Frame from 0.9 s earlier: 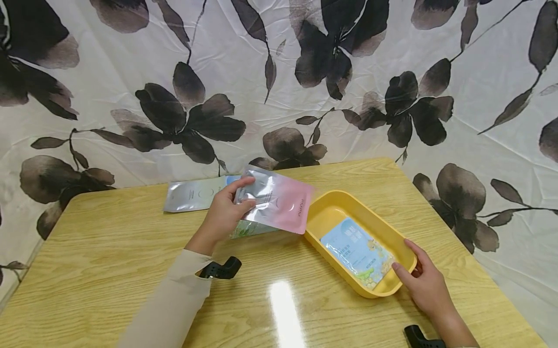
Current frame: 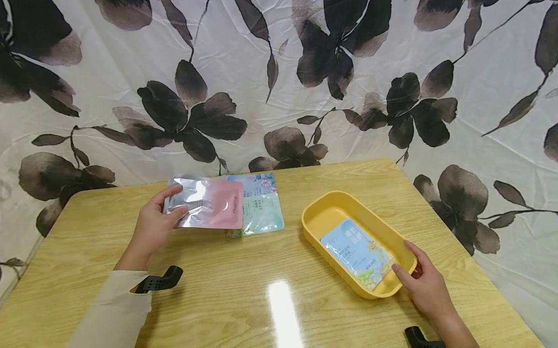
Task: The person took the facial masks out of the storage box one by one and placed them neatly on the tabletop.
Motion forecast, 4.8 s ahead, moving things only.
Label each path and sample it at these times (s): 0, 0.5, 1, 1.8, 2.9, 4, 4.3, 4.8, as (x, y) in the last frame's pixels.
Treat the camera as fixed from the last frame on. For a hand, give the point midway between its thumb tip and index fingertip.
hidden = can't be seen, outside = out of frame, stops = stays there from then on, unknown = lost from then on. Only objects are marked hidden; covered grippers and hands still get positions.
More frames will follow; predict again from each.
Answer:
pink and silver facial mask packet: (205, 203) (182, 208) (177, 218) (191, 224) stops
left hand: (180, 195) (155, 199) (153, 211) (167, 219) (161, 215) (294, 225) (331, 225) (348, 226)

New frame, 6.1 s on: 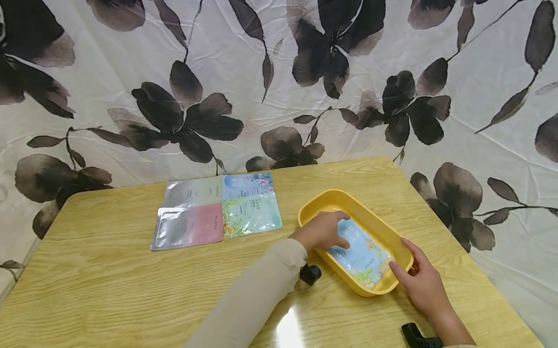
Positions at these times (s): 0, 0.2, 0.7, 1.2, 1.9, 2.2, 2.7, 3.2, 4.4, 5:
light blue mask packet with yellow flowers: (357, 252) (357, 253) (359, 253) (358, 248) (344, 227) (321, 222) (280, 220) (248, 236) (254, 252) (255, 252)
left hand: (341, 231) (341, 231) (343, 230) (343, 236) (324, 216) (300, 212) (261, 212) (231, 230) (238, 247) (235, 244)

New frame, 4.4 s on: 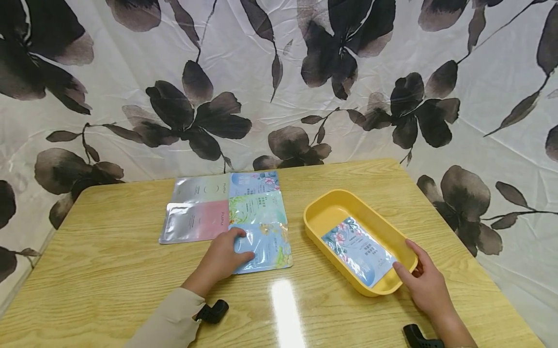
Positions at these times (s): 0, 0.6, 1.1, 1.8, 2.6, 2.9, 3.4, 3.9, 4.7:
blue mask packet with pink flowers: (359, 251) (359, 251) (359, 251) (359, 251) (359, 251) (359, 251) (367, 251) (367, 252) (373, 255)
left hand: (243, 243) (241, 240) (251, 219) (330, 210) (347, 223) (344, 225) (341, 231) (341, 232) (345, 234)

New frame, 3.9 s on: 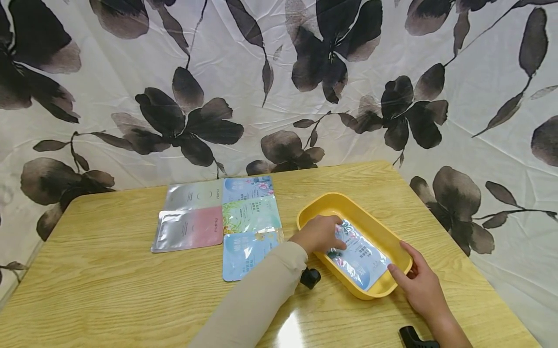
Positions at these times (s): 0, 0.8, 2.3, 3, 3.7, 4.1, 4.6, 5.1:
blue mask packet with pink flowers: (357, 255) (361, 258) (338, 226) (284, 216) (221, 225) (194, 237) (181, 252) (185, 260)
left hand: (335, 235) (339, 237) (320, 208) (264, 200) (201, 214) (173, 228) (159, 241) (165, 248)

